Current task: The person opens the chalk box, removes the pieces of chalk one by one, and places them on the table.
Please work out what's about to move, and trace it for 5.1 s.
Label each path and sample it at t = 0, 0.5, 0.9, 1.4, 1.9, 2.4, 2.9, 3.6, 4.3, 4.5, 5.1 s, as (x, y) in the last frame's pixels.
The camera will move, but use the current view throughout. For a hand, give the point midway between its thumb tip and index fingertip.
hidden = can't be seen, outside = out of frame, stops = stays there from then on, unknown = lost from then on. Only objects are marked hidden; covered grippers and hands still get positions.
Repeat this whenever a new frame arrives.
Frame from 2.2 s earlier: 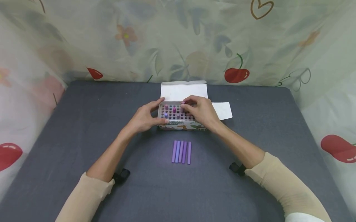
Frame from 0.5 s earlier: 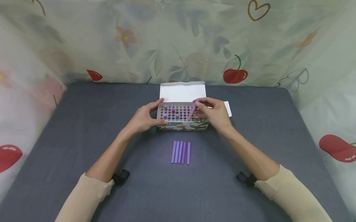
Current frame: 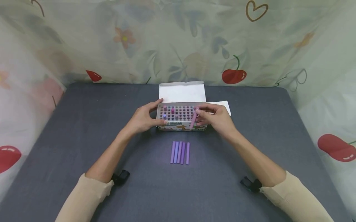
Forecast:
pink chalk stick: (194, 119) (196, 128) (197, 133) (197, 143) (196, 149) (194, 152) (192, 153) stops
right hand: (195, 110) (196, 118) (196, 123) (195, 131) (194, 138) (192, 141) (192, 141) (192, 141) (188, 138) (187, 135) (185, 128)

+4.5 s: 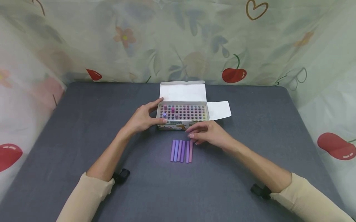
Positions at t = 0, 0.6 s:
right hand: (188, 134) (186, 127)

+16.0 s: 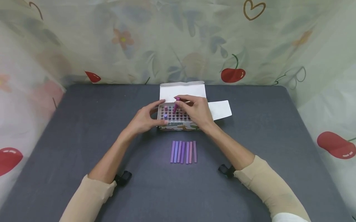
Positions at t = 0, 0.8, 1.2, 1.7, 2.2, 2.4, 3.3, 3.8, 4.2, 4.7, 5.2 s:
magenta chalk stick: (176, 105) (185, 110) (191, 115) (195, 122) (199, 129) (201, 132) (202, 146) (200, 148) (200, 151) stops
right hand: (175, 101) (184, 102) (189, 108) (193, 114) (197, 120) (199, 123) (199, 135) (198, 139) (198, 140) (199, 139) (197, 134)

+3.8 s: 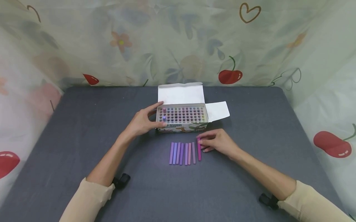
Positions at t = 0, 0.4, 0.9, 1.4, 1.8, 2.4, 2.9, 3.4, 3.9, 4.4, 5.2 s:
right hand: (197, 139) (197, 141) (198, 140) (196, 135) (191, 129) (179, 117) (171, 113) (166, 116) (165, 119) (164, 119) (163, 113)

